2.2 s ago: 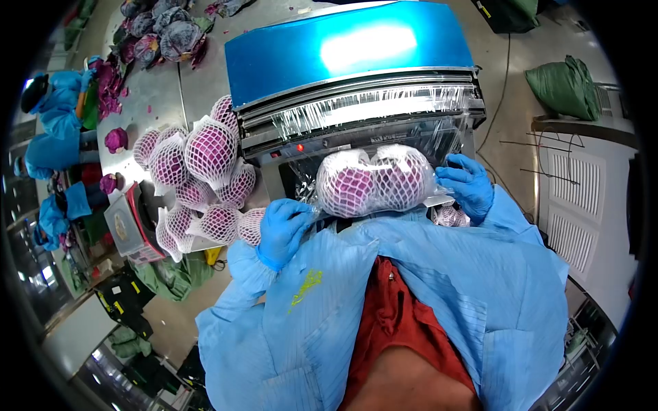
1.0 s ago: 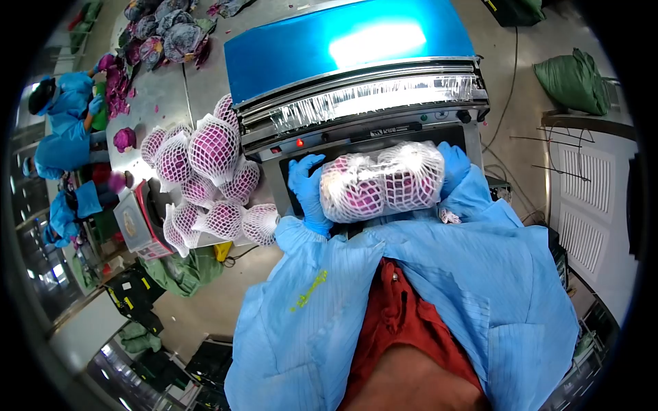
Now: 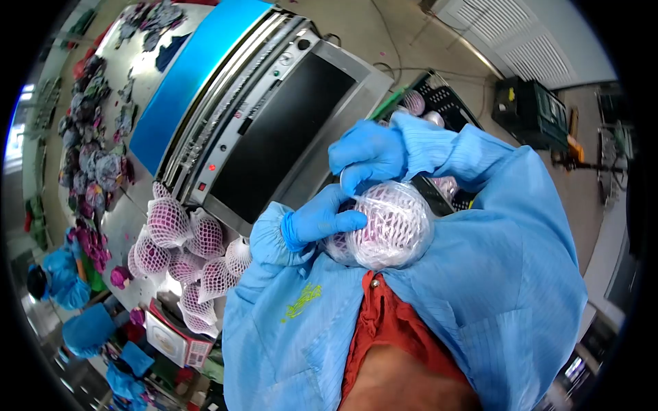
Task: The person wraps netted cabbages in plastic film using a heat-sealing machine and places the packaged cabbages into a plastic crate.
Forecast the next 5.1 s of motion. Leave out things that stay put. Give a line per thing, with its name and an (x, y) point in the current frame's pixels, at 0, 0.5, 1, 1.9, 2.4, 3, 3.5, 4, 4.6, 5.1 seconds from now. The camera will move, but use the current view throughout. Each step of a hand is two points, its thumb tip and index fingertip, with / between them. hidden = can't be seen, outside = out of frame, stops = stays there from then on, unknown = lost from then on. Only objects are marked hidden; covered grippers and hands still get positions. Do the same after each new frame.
two-pack of netted red cabbages: (382, 226) (423, 239) (448, 201) (408, 124) (406, 137) (423, 156) (429, 155) (417, 132) (397, 119) (399, 131)
left hand: (365, 223)/(379, 191) (433, 227)/(440, 193) (473, 172)/(462, 167) (417, 124)/(405, 110) (419, 109)/(413, 116) (434, 126)/(428, 132) (441, 131)/(436, 137) (427, 122)/(422, 121) (413, 139)/(405, 118) (417, 144)/(406, 125)
right hand: (348, 193)/(352, 176) (412, 193)/(412, 200) (470, 188)/(459, 182) (425, 113)/(426, 115) (388, 131)/(394, 123) (419, 152)/(430, 145) (433, 180)/(441, 174) (440, 122)/(429, 118) (408, 115)/(408, 117) (408, 131)/(410, 128)

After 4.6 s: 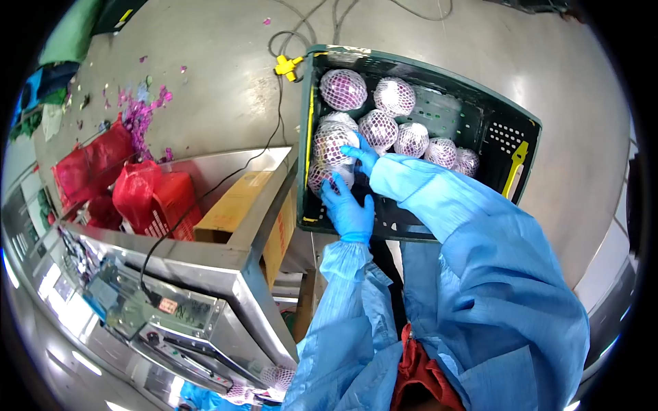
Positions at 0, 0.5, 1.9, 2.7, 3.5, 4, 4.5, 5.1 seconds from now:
large netted red cabbage: hidden hidden (162, 391) (145, 372) (144, 371) (144, 371) (144, 377) (217, 395)
clear plastic film: hidden hidden hidden (177, 388) (177, 380) outside (164, 385) (188, 395)
left hand: (367, 198)/(335, 175) (359, 278)/(325, 260) outside/(171, 402) (158, 389)/(155, 376) (198, 387)/(201, 388) outside (148, 389)/(150, 376) (232, 408)/(227, 391)
right hand: (341, 148)/(348, 131) (357, 170)/(360, 152) (163, 401)/(151, 381) (151, 393)/(148, 367) (140, 355)/(147, 357) (98, 408)/(102, 405) (148, 390)/(128, 359) outside/(187, 384)

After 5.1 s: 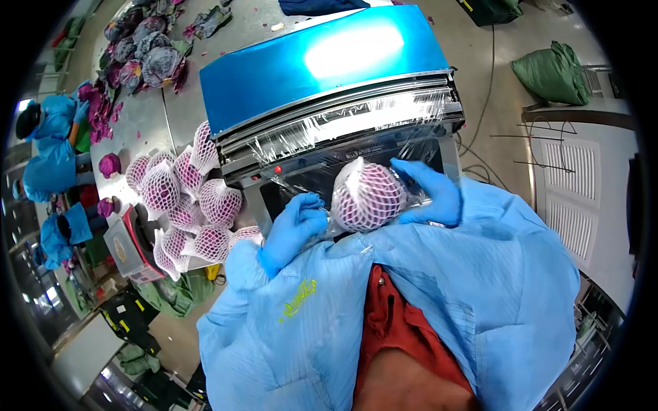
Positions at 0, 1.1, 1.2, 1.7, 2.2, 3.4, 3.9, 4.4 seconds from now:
large netted red cabbage: (367, 195) (376, 201) (377, 200) (392, 234) (374, 307) (459, 261) (455, 240) (453, 235)
clear plastic film: (360, 154) (335, 109) stops
left hand: (324, 219)/(319, 198) (332, 189)/(328, 196) (339, 186)/(338, 184) (380, 191)/(396, 198) (369, 313)/(390, 285) (456, 255)/(459, 246) (456, 225)/(461, 229) (458, 233)/(467, 229)
right hand: (404, 216)/(397, 160) (415, 173)/(423, 177) (403, 169)/(411, 171) (424, 204)/(428, 199) (389, 281)/(398, 268) (470, 264)/(465, 256) (463, 240)/(460, 240) (461, 237)/(459, 235)

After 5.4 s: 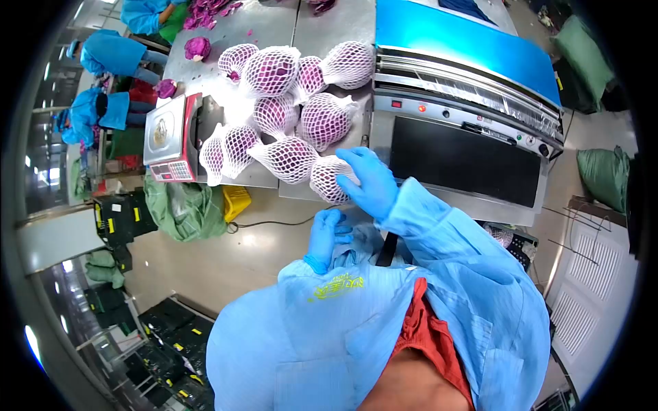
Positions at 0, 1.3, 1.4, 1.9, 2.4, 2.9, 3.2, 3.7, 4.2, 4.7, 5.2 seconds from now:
netted red cabbage: (332, 179) (336, 168) (339, 161) (353, 140) (352, 139) (350, 139) (340, 146) (318, 160) (249, 153) (245, 156) (237, 156)
netted red cabbage: (289, 159) (289, 159) (289, 159) (289, 159) (289, 156) (288, 154) (286, 172) (275, 196) (157, 160) (155, 133) (155, 131)
left hand: (337, 210)/(339, 210) (334, 191)/(318, 174) (334, 188)/(315, 170) (304, 165)/(271, 180) (301, 157)/(272, 152) (305, 154)/(265, 152) (277, 175)/(279, 162) (268, 207)/(269, 189) (160, 165)/(149, 154) (160, 134)/(144, 119) (155, 138)/(142, 121)
right hand: (340, 178)/(342, 153) (346, 199)/(350, 130) (343, 192)/(347, 131) (359, 139)/(354, 122) (357, 139)/(352, 122) (352, 140)/(351, 122) (339, 148)/(338, 130) (314, 162)/(311, 142) (229, 155)/(236, 137) (220, 159)/(236, 141) (212, 162)/(229, 142)

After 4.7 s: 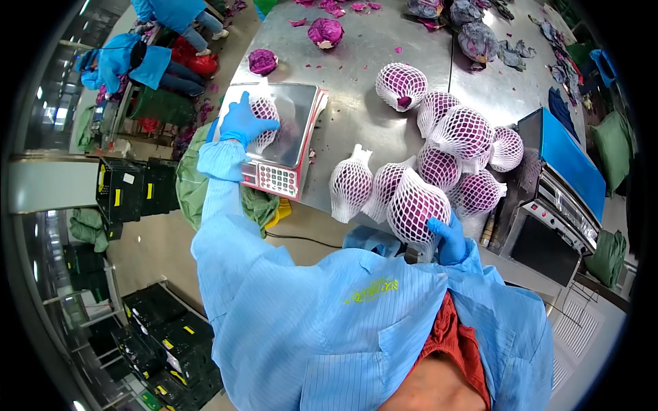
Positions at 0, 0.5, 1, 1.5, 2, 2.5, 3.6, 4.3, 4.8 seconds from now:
netted red cabbage: (418, 211) (408, 208) (404, 212) (397, 201) (276, 111) (259, 121) (272, 116) (500, 247) (482, 242)
netted red cabbage: (261, 119) (268, 119) (269, 120) (273, 122) (260, 191) (287, 253) (316, 250) (442, 283) (445, 283)
left hand: (274, 126)/(244, 92) (272, 130)/(247, 95) (268, 130)/(246, 98) (284, 128)/(252, 100) (237, 198)/(249, 184) (268, 270)/(279, 248) (307, 243)/(324, 225) (432, 294)/(433, 272) (434, 296)/(438, 277)
right hand: (431, 223)/(429, 197) (420, 222)/(419, 195) (417, 225)/(414, 197) (409, 214)/(407, 185) (272, 121)/(278, 90) (254, 135)/(265, 88) (257, 118)/(265, 105) (493, 268)/(510, 223) (490, 252)/(487, 216)

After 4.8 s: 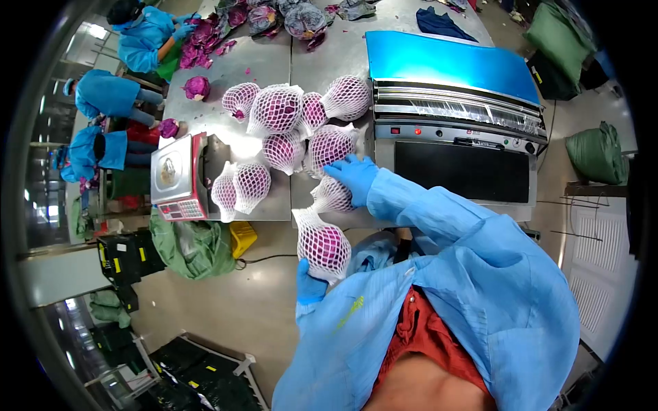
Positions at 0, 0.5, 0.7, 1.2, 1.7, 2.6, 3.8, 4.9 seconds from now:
netted red cabbage: (334, 193) (332, 189) (330, 191) (339, 180) stops
netted red cabbage: (323, 248) (324, 231) (321, 236) (336, 213) (462, 60) (474, 57) (474, 57) (480, 167)
clear plastic film: (458, 110) (458, 110) (458, 110) (458, 110) (458, 110) (458, 110) (496, 73) (474, 147)
left hand: (302, 261)/(314, 244) (308, 242)/(318, 227) (304, 250)/(313, 233) (323, 233)/(321, 208) (475, 52)/(460, 47) (463, 58)/(452, 57) (405, 34)/(411, 36) (469, 153)/(457, 163)
right hand: (356, 200)/(328, 167) (351, 201)/(328, 165) (353, 200)/(332, 168) (372, 188)/(358, 149) (487, 60)/(476, 53) (520, 81)/(510, 79) (573, 70)/(569, 76) (504, 165)/(492, 166)

